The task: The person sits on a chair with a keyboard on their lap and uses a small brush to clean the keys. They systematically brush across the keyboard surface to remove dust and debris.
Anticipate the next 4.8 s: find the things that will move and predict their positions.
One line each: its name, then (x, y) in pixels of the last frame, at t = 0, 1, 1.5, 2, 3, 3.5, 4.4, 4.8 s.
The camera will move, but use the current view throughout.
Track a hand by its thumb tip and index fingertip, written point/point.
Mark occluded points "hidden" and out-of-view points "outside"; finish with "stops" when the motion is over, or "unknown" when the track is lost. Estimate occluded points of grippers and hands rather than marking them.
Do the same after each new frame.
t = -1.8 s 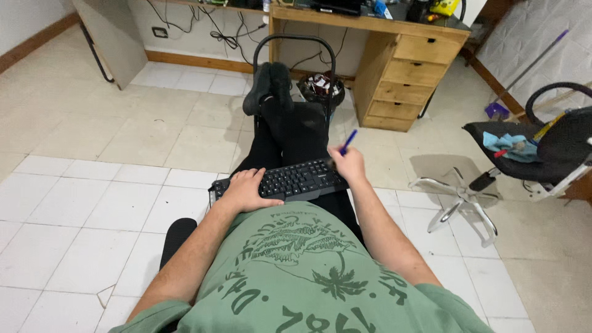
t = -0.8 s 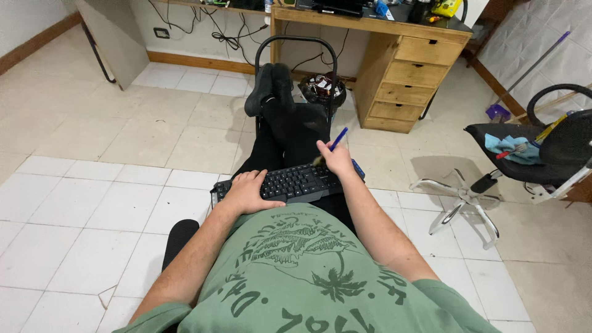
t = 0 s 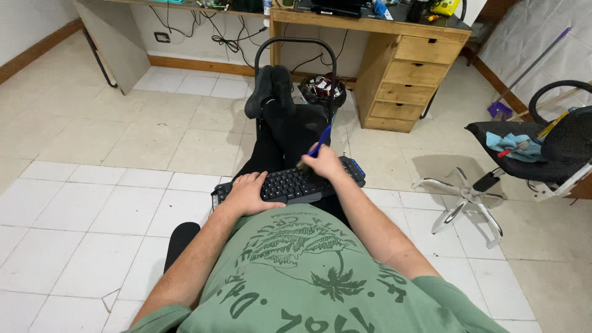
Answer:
small blue-handled brush: (315, 151) (315, 150) (340, 146) (315, 152) (310, 147) (330, 145) (289, 163) (321, 146)
right hand: (302, 159)/(310, 155) (307, 162)/(315, 153) (329, 153)/(338, 149) (302, 163)/(309, 158) (302, 158)/(309, 153) (321, 156)/(331, 152) (279, 172)/(285, 164) (309, 159)/(322, 146)

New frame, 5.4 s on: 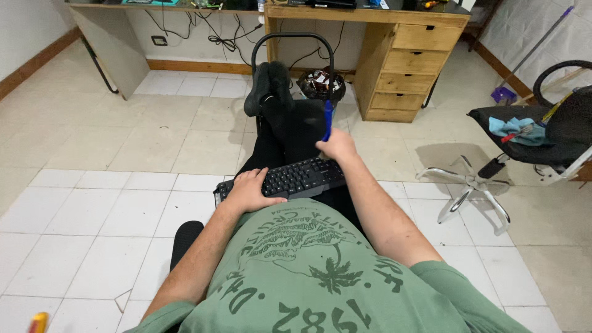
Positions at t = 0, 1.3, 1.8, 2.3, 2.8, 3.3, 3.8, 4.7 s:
small blue-handled brush: (326, 136) (316, 144) (276, 151) (317, 140) (289, 147) (280, 153) (279, 162) (300, 162)
black keyboard: (291, 180) (292, 182) (300, 177) (302, 176) (302, 179) (303, 181) (305, 179) (308, 180)
left hand: (287, 203)/(267, 169) (260, 184)/(234, 167) (263, 173)/(243, 165) (268, 173)/(249, 157) (268, 175)/(250, 155) (268, 176)/(250, 157) (243, 163)/(250, 157) (247, 161)/(246, 165)
right hand: (315, 147)/(324, 143) (306, 152)/(314, 148) (265, 160)/(271, 153) (306, 146)/(315, 141) (276, 161)/(284, 153) (271, 165)/(270, 155) (272, 180)/(267, 171) (290, 175)/(295, 170)

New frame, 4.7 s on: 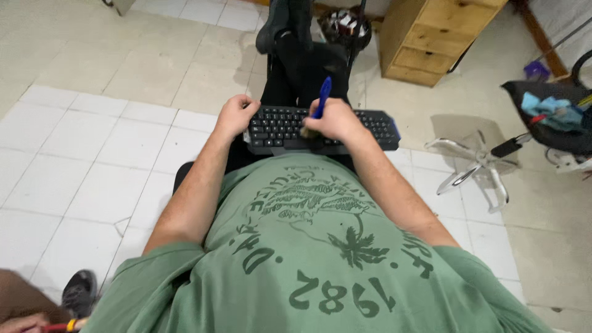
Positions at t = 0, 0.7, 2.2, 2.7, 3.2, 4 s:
small blue-handled brush: (318, 111) (299, 128) (319, 98) (328, 97) (293, 106) (296, 116)
left hand: (259, 102)/(256, 107) (270, 111)/(267, 109) (273, 123)/(280, 122) (278, 117)/(279, 120) (274, 111)/(276, 116) (278, 117)/(278, 118)
right hand: (305, 124)/(311, 120) (280, 142)/(285, 141) (305, 113)/(311, 111) (321, 107)/(326, 97) (283, 111)/(283, 105) (297, 133)/(297, 131)

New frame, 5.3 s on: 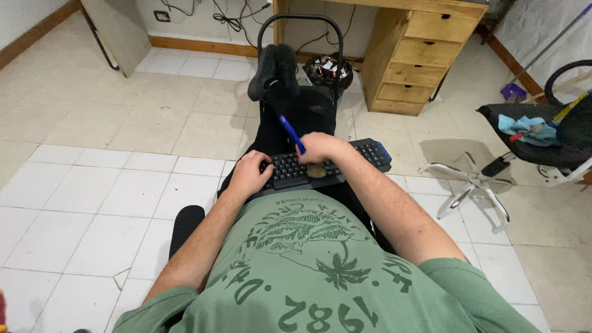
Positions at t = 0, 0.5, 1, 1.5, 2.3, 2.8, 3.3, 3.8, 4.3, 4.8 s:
small blue-handled brush: (302, 149) (307, 150) (315, 140) (316, 141) (316, 138) (322, 132) (327, 124) (337, 126) (335, 144) (361, 128)
right hand: (298, 162)/(301, 158) (303, 166)/(307, 166) (306, 146)/(308, 146) (309, 139)/(310, 140) (310, 142)/(311, 143) (311, 132)/(315, 136) (312, 123)/(317, 128) (318, 129)/(323, 137) (328, 150)/(332, 152) (354, 128)/(356, 130)

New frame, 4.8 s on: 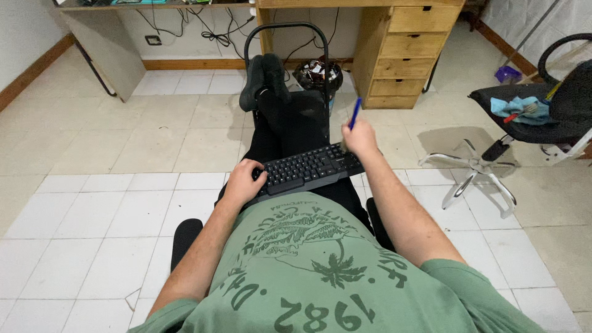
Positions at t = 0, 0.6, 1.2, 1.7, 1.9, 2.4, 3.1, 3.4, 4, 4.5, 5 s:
small blue-handled brush: (351, 127) (330, 137) (314, 136) (389, 122) (367, 130) (365, 133) (343, 146) (347, 138) (348, 135) (314, 147) (289, 160)
right hand: (344, 128)/(347, 129) (319, 141)/(319, 140) (305, 136)/(305, 137) (383, 120)/(383, 121) (360, 127)/(361, 135) (355, 132)/(356, 135) (327, 151)/(332, 152) (332, 138)/(338, 151) (331, 138)/(347, 146) (298, 149)/(303, 150) (268, 166)/(273, 168)

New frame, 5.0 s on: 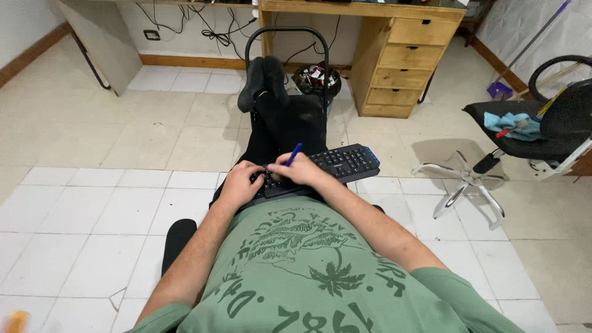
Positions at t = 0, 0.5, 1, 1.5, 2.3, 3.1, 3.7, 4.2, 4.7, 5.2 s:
small blue-handled brush: (288, 163) (290, 159) (310, 149) (331, 144) (310, 149) (292, 165) (313, 168) (357, 151) (363, 133) (322, 141)
right hand: (266, 168)/(271, 171) (272, 166)/(278, 167) (299, 155)/(307, 156) (319, 144)/(333, 150) (290, 153)/(300, 160) (270, 169)/(277, 175) (293, 167)/(299, 174) (341, 150)/(346, 156) (354, 134)/(362, 137) (303, 145)/(313, 147)

